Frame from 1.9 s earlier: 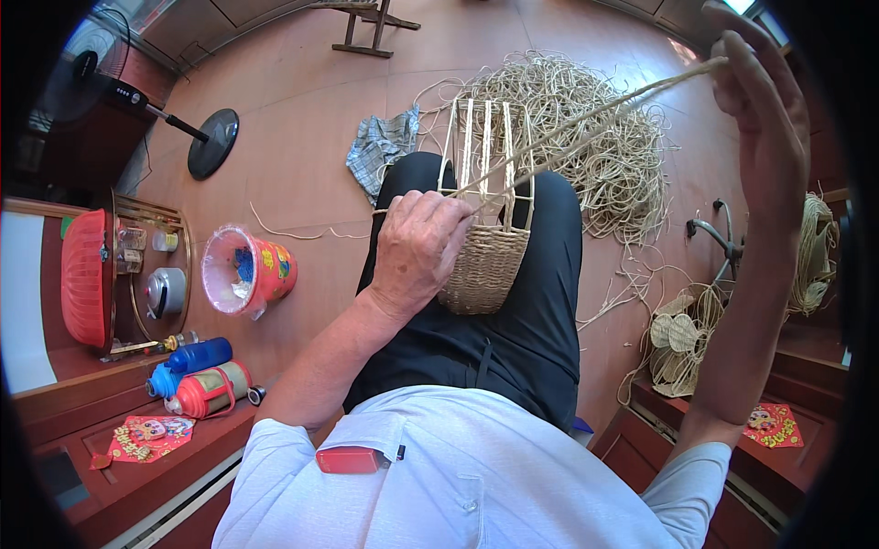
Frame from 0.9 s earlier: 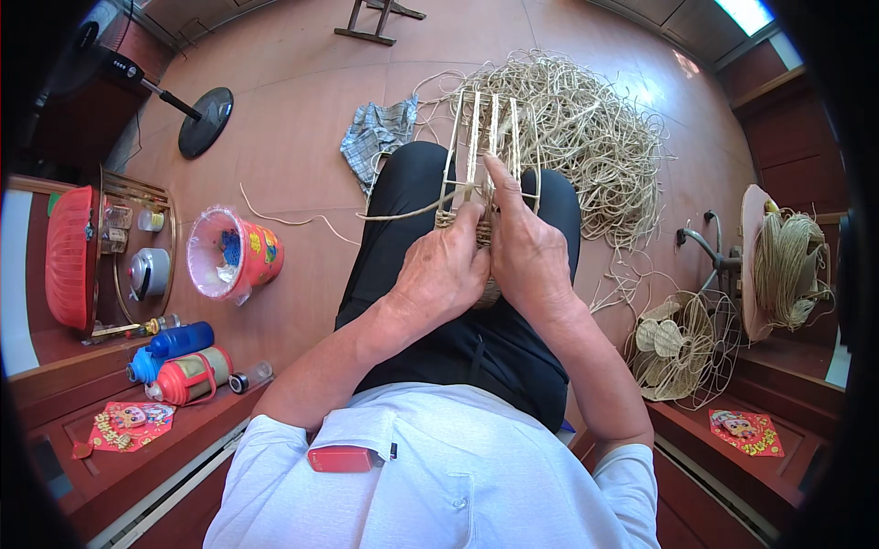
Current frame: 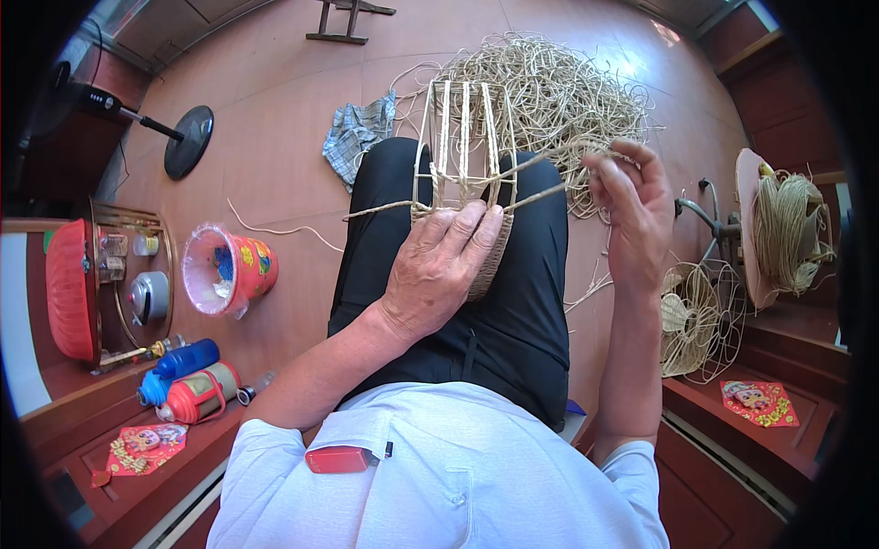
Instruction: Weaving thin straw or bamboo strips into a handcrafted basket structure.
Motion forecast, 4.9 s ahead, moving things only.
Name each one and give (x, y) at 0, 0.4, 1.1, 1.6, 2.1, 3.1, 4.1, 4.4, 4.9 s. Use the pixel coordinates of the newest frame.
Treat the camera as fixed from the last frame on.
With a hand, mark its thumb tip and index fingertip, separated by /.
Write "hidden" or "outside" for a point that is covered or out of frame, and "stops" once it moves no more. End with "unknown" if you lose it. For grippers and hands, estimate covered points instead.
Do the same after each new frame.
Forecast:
partly woven straw basket: (464, 199) (461, 184) (456, 183) (454, 190) (461, 184) (466, 187) (461, 184) (449, 181) (460, 176)
long straw weaving strand: (538, 195) (390, 202) (380, 212) (374, 217) (516, 215) (544, 222) (605, 264) (554, 203) (542, 216)
left hand: (467, 249)/(499, 209) (471, 234)/(496, 207) (466, 239)/(486, 219) (463, 240)/(487, 218) (463, 221)/(490, 207) (471, 219)/(494, 208) (562, 252)/(548, 241) (530, 210)/(521, 206) (495, 195)/(492, 195)
right hand: (606, 161)/(609, 141) (550, 181)/(548, 161) (499, 246)/(499, 226) (499, 244)/(503, 229) (529, 213)/(515, 213) (584, 230)/(574, 244) (661, 272)/(666, 264) (617, 257)/(637, 238) (598, 233)/(600, 217)

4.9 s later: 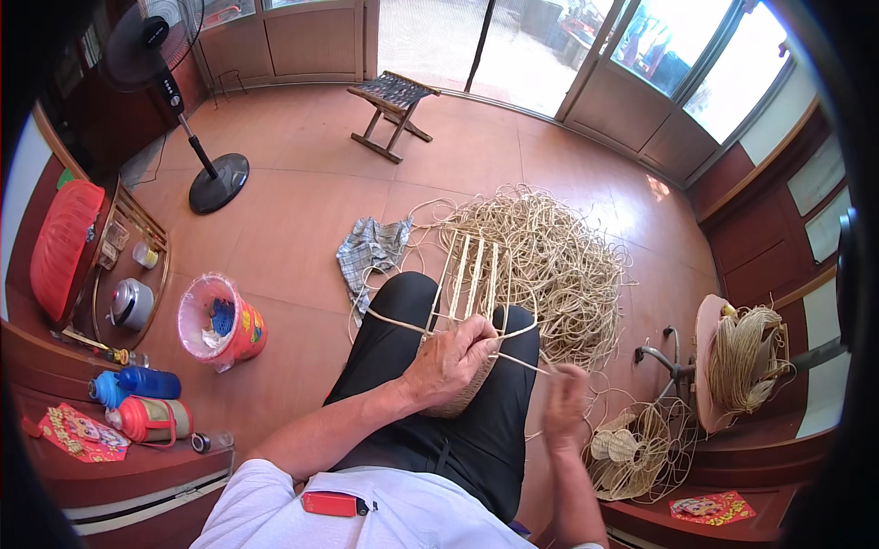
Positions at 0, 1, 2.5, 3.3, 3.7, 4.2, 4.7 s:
partly woven straw basket: (467, 321) (465, 348) (464, 346) (464, 346) (459, 337) (457, 335) (467, 325)
long straw weaving strand: (522, 362) (492, 339) (483, 312) (515, 334) (542, 371) (596, 402) (570, 411)
left hand: (491, 341)/(487, 341) (473, 319)/(471, 322) (466, 297)/(466, 299) (476, 295)/(481, 296) (508, 375)/(529, 357) (515, 382)/(523, 367) (474, 347)/(471, 345)
right hand: (562, 379)/(566, 367) (503, 371)/(514, 351) (486, 351)/(505, 327) (495, 342)/(511, 312) (574, 362)/(570, 345) (706, 423)/(704, 431) (708, 490)/(700, 496)

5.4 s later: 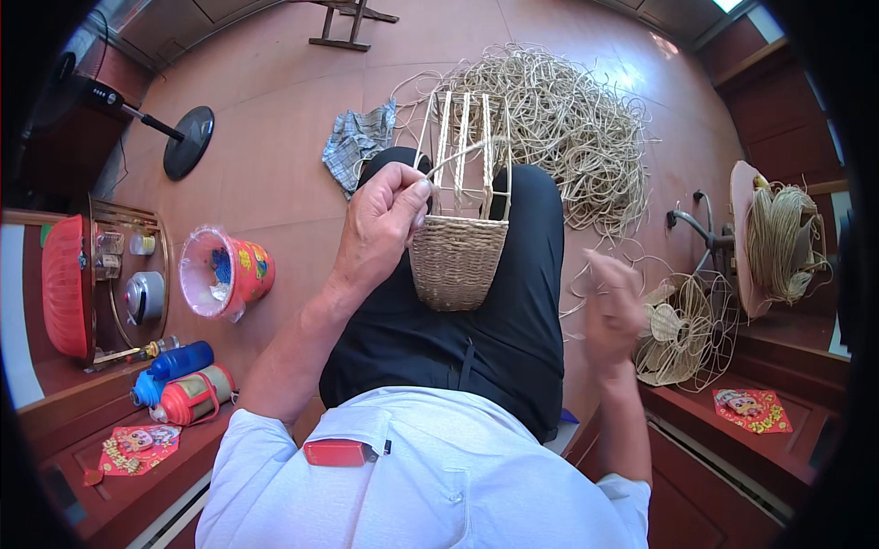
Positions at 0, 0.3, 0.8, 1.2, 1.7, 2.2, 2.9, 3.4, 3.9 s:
partly woven straw basket: (461, 214) (459, 220) (453, 248) (467, 209) (464, 204) (464, 208) (456, 215) (460, 210) (461, 202)
long straw weaving strand: (460, 151) (461, 154) (583, 147) (535, 207) (533, 205) (523, 201) (527, 227) (453, 179) (536, 231)
left hand: (427, 181)/(429, 192) (425, 184)/(428, 196) (551, 163)/(547, 174) (470, 212)/(487, 162) (478, 218)/(473, 152) (470, 226)/(463, 179) (401, 36)/(402, 22) (424, 200)/(407, 166) (442, 215)/(421, 173)
right hand: (596, 277)/(600, 252) (506, 254)/(503, 220) (496, 268)/(508, 214) (489, 261)/(498, 218) (492, 261)/(499, 221) (488, 260)/(496, 221) (455, 275)/(456, 212) (455, 265)/(459, 211) (456, 263)/(458, 214)

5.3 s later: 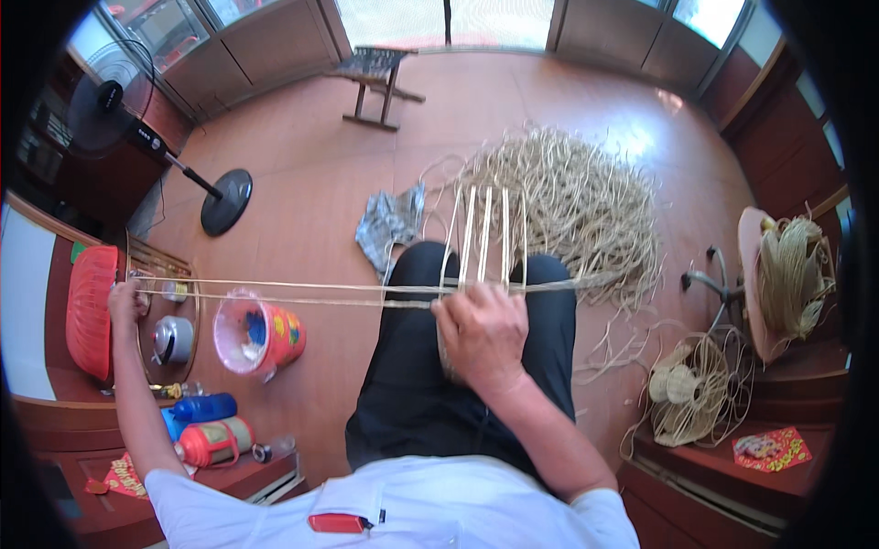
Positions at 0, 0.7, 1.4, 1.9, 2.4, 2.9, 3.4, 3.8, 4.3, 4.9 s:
long straw weaving strand: (302, 292) (422, 279) (402, 284) (357, 306) (344, 311) (354, 317) (371, 325) (373, 323) (364, 328) (347, 316)
left hand: (132, 276)/(131, 288) (381, 278)/(389, 282) (428, 314)/(432, 299) (441, 317)/(440, 306) (446, 312)/(448, 300) (444, 318)/(452, 302) (447, 333)/(451, 313) (453, 336)/(465, 309) (456, 337)/(462, 315) (438, 293)/(442, 290)
right hand: (438, 306)/(454, 313) (449, 303)/(463, 310) (444, 301)/(458, 311) (449, 303)/(458, 291) (453, 299)/(454, 281) (457, 295)/(446, 277) (452, 294)/(446, 280) (456, 294)/(451, 278) (457, 300)/(447, 286) (461, 300)/(442, 256)

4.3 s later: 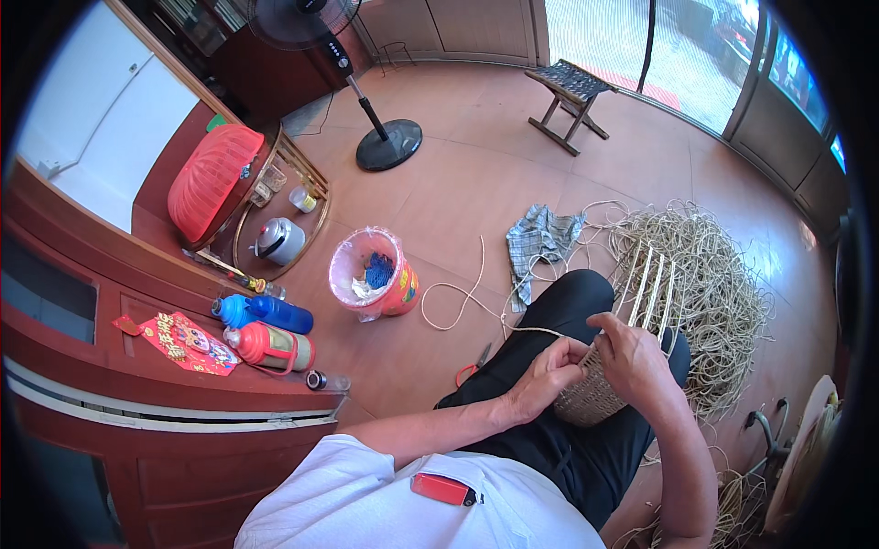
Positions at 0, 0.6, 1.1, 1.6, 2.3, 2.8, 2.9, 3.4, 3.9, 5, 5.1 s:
long straw weaving strand: (505, 324) (501, 306) (473, 293) (488, 293) (590, 324) (550, 318) (560, 329) (554, 403) (539, 401) stops
left hand: (581, 370)/(592, 354) (588, 325)/(590, 324) (604, 330)/(612, 331) (603, 333)/(620, 312) (592, 314)/(602, 297) (437, 220)/(456, 216) (396, 207)/(408, 206) (567, 330)/(575, 305) (595, 323)/(591, 322) (579, 345)/(588, 340) (584, 342)/(593, 331)
right hand: (602, 339)/(597, 323) (604, 340)/(608, 295) (607, 351)/(612, 297) (607, 353)/(624, 314) (610, 353)/(618, 363) (784, 436)/(774, 435) (777, 459)/(766, 465) (707, 419)/(710, 419) (666, 397)/(670, 393) (616, 339)/(616, 310) (617, 341)/(614, 306)

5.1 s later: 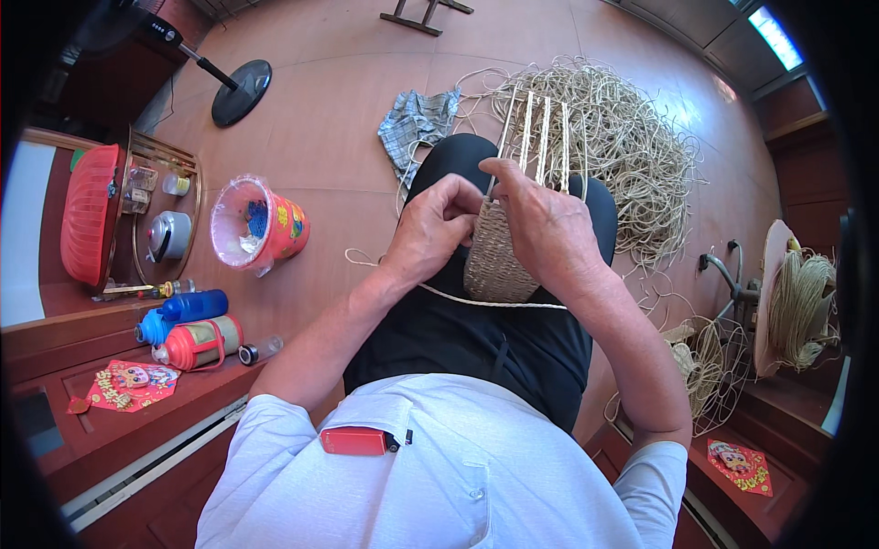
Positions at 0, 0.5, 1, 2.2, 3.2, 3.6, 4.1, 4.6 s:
long straw weaving strand: (450, 298) (443, 296) (445, 296) (443, 294) (423, 286) (424, 288) (428, 285) (429, 297)
left hand: (477, 216)/(484, 201) (480, 215)/(498, 190) (472, 219)/(496, 180) (487, 197)/(493, 189) (494, 190)/(491, 204) (501, 198)/(501, 202) (504, 194)/(506, 172) (469, 191)/(477, 166)
right hand: (513, 205)/(496, 166) (513, 211)/(487, 166) (510, 210)/(487, 165) (499, 215)/(484, 164) (498, 233)/(482, 165) (506, 234)/(488, 171) (502, 230)/(493, 167) (501, 219)/(482, 168)

